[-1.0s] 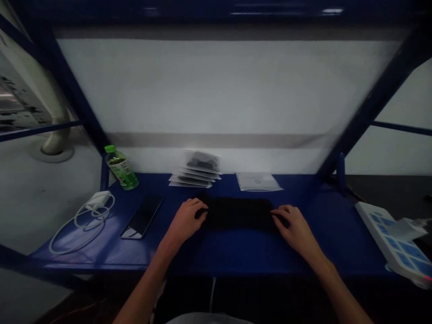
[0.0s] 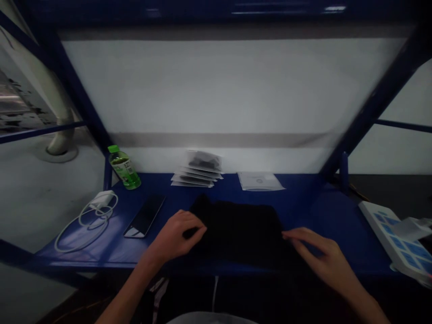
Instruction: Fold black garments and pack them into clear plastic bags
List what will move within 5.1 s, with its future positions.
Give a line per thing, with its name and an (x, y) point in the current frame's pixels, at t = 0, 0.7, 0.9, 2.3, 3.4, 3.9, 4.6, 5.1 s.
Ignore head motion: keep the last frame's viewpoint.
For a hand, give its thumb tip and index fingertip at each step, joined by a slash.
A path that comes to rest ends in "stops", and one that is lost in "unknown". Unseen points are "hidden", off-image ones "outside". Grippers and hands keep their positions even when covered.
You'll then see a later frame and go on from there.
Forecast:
clear plastic bag: (205, 161) (205, 161) (205, 161) (205, 161) (216, 207) (217, 206) (218, 206) (223, 204)
black garment: (206, 160) (206, 160) (206, 160) (206, 160) (218, 208) (219, 207) (219, 207) (223, 206)
left hand: (204, 229)/(205, 235) (218, 192)/(221, 190) (218, 193)/(219, 193) (211, 195)/(215, 187) (215, 220)/(227, 206) (219, 219)/(229, 206) (236, 223)/(237, 221) (194, 211)/(197, 210)
right hand: (294, 241)/(283, 235) (271, 193)/(267, 191) (264, 192)/(265, 193) (247, 224)/(244, 208) (248, 224)/(244, 208) (250, 225)/(241, 221) (253, 224)/(245, 221) (256, 221)/(250, 217)

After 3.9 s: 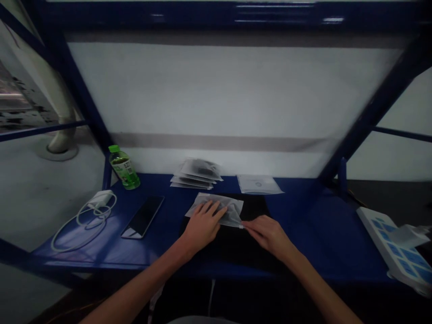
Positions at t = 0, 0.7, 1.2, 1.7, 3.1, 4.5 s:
clear plastic bag: (216, 209) (217, 208) (222, 207) (222, 207) (217, 212) (249, 188)
black garment: (217, 210) (218, 209) (222, 208) (222, 209) (231, 228) (242, 226)
left hand: (217, 222)/(227, 209) (235, 226)/(235, 224) (192, 212)/(195, 212) (217, 224)/(222, 217) (225, 248)/(234, 232) (227, 255)/(241, 237)
right hand: (248, 228)/(240, 224) (251, 227)/(243, 224) (255, 224)/(248, 220) (255, 224)/(249, 220) (251, 223)/(247, 223) (269, 203)/(263, 200)

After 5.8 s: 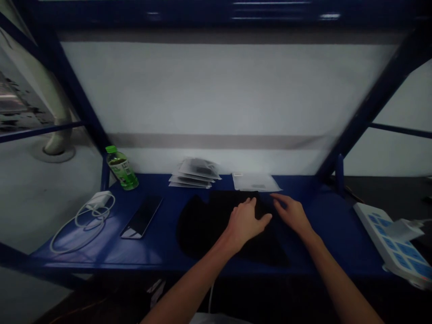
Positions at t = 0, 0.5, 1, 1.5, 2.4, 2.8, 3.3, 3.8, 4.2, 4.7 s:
black garment: (250, 225) (252, 225) (252, 220) (235, 224) (232, 223) (223, 223) (227, 223) (228, 222) (228, 228) (231, 223)
left hand: (269, 214)/(257, 199) (262, 226)/(256, 214) (244, 203)/(242, 206) (209, 218)/(208, 215) (208, 200)/(208, 203) (179, 217)/(179, 208) (197, 215)/(200, 212) (190, 223)/(198, 220) (190, 252)/(194, 255) (213, 206)/(220, 197)
right hand: (276, 201)/(270, 196) (267, 210)/(269, 215) (267, 221)/(266, 220) (266, 217)/(260, 217) (261, 219)/(258, 211) (260, 219)/(257, 211) (260, 220)/(259, 215) (276, 223)/(272, 219) (283, 261)/(273, 261) (275, 221)/(267, 211)

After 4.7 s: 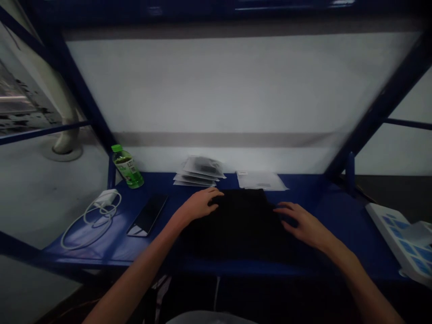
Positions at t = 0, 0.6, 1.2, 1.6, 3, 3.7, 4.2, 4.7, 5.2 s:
black garment: (238, 222) (237, 220) (237, 220) (194, 216) stops
clear plastic bag: (204, 167) (204, 167) (204, 167) (204, 167) (203, 167) (216, 191) (220, 205) (222, 204) (230, 203)
black garment: (206, 166) (206, 166) (206, 166) (206, 166) (205, 166) (217, 191) (222, 206) (223, 204) (231, 205)
left hand: (218, 205)/(225, 196) (218, 187)/(218, 183) (223, 199)/(224, 197) (225, 232)/(228, 208) (208, 178)/(218, 166) (210, 200)/(225, 188) (218, 218)/(232, 205) (246, 224)/(247, 221) (219, 213)/(222, 211)
right hand: (282, 221)/(274, 210) (270, 189)/(270, 192) (260, 196)/(258, 196) (247, 231)/(240, 210) unknown

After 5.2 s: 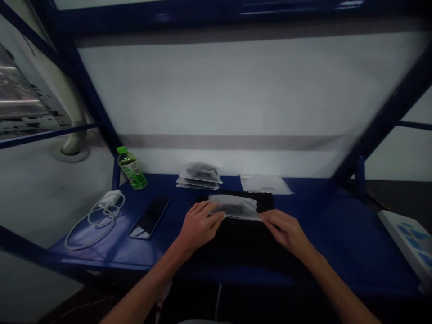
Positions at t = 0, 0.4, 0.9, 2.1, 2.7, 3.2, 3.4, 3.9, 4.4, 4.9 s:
clear plastic bag: (234, 207) (234, 205) (234, 205) (235, 207) (261, 189) (260, 189) (259, 187) (262, 183) stops
black garment: (234, 209) (234, 207) (235, 212) (243, 231) (251, 229) (252, 233) (254, 231) (254, 231) (259, 230) (259, 230)
left hand: (221, 217)/(225, 215) (204, 209)/(211, 202) (229, 215)/(236, 206) (222, 256)/(248, 250) (223, 226)/(238, 206) (232, 249)/(246, 227) (232, 248)/(246, 226) (231, 248)/(246, 226) (256, 222)/(251, 214) (283, 227)/(274, 213)
right hand: (266, 223)/(257, 218) (267, 220)/(261, 217) (266, 221)/(258, 218) (271, 212)/(264, 209) (290, 203)/(287, 202) (282, 207)/(278, 200) (280, 199)/(276, 194) (285, 193)/(280, 188) (282, 197)/(277, 194) (284, 197)/(279, 195)

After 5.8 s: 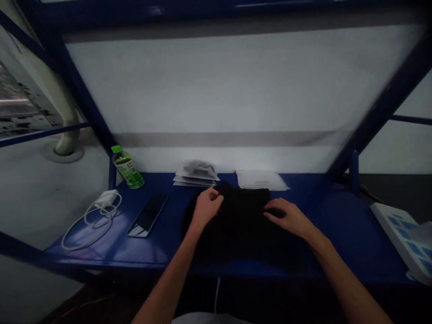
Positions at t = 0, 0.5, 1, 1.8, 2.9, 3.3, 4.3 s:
black garment: (243, 220) (244, 221) (244, 221) (231, 221) (234, 224) (235, 225) (239, 225)
left hand: (221, 198)/(221, 200) (235, 206)/(234, 200) (235, 206)/(235, 206) (190, 207)/(190, 197) (190, 224)/(195, 227) (188, 238)/(191, 240) (221, 186)/(226, 187)
right hand: (266, 213)/(264, 210) (266, 214)/(262, 215) (270, 209)/(268, 211) (270, 209)/(267, 210) (288, 246)/(278, 242) (286, 267)/(272, 256) (278, 199)/(283, 207)

